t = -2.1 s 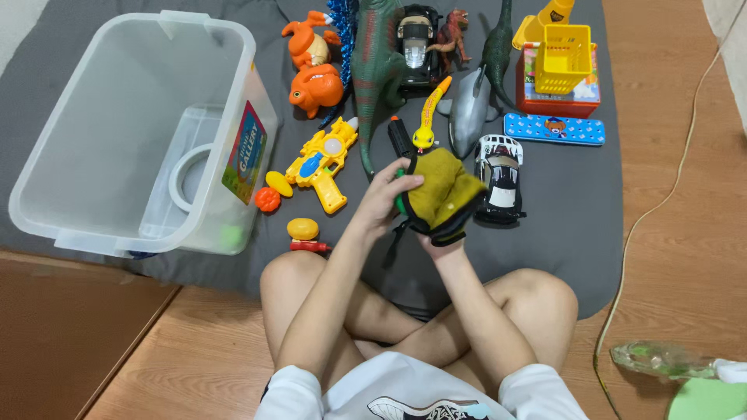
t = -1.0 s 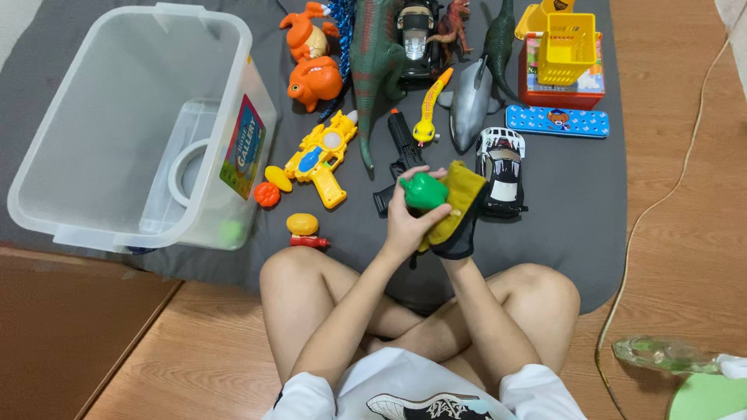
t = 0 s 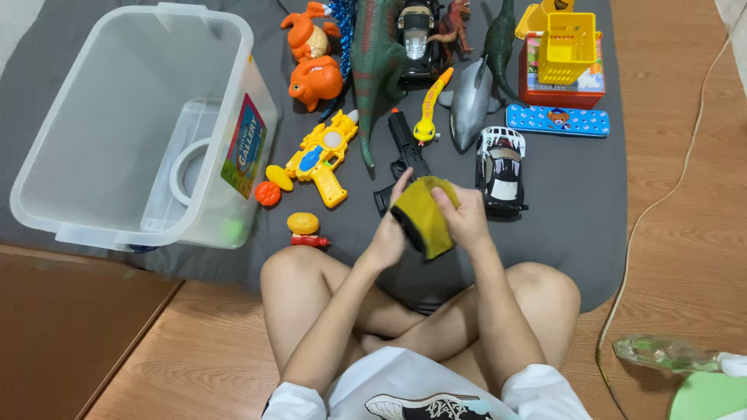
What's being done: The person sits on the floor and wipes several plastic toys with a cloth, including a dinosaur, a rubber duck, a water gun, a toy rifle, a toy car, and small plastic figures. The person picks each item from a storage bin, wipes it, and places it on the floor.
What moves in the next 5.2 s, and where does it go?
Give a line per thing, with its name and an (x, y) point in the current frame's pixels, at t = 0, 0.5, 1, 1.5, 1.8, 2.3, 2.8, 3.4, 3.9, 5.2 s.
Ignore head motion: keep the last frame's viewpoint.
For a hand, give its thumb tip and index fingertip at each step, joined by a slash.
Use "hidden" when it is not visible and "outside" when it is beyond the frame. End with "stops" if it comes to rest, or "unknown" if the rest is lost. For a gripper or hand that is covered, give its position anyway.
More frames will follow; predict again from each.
yellow cloth with black trim: (425, 216) (437, 202) (451, 197) (586, 178) (630, 179) (618, 177) (609, 165) (431, 195) (404, 213) (429, 222)
green toy bell pepper: hidden hidden (428, 193) (456, 167) (504, 95) (550, 65) (559, 53) stops
yellow oval toy potato: (302, 223) (302, 223) (302, 223) (302, 223) (302, 223) (302, 223) (302, 223) (312, 224) (312, 205) hidden
left hand: (417, 221)/(423, 184) (418, 222)/(427, 174) (430, 207)/(429, 182) (466, 170)/(447, 150) (513, 103)/(492, 82) (546, 82)/(539, 56) (509, 95)/(508, 86) (321, 224)/(311, 203) (319, 198)/(321, 188) (416, 239)/(403, 207)
right hand: (434, 189)/(431, 187) (446, 181)/(443, 168) (468, 172)/(454, 181) (598, 190)/(589, 166) (653, 177)/(639, 143) (598, 157)/(618, 140) (581, 146)/(609, 124) (431, 183)/(413, 168) (431, 195)/(400, 183) (441, 186)/(431, 187)

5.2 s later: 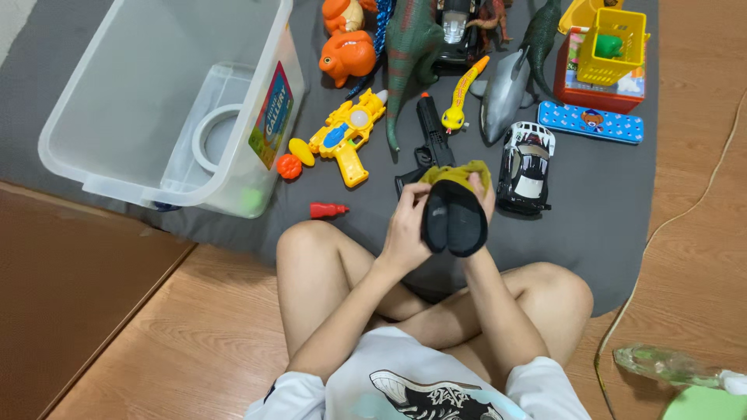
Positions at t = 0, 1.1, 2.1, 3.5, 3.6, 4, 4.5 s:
yellow cloth with black trim: (454, 208) (458, 213) (495, 192) (588, 194) (587, 185) (525, 176) (392, 200)
left hand: (442, 223)/(435, 189) (448, 220)/(431, 189) (463, 217)/(460, 191) (575, 75)/(572, 49) (549, 96)/(546, 81) (373, 156)/(369, 150) (299, 183)/(292, 162)
right hand: (471, 173)/(460, 172) (496, 179)/(467, 184) (512, 181)/(497, 171) (623, 184)/(613, 166) (619, 168)/(605, 150) (551, 153)/(535, 139) (404, 181)/(383, 170)

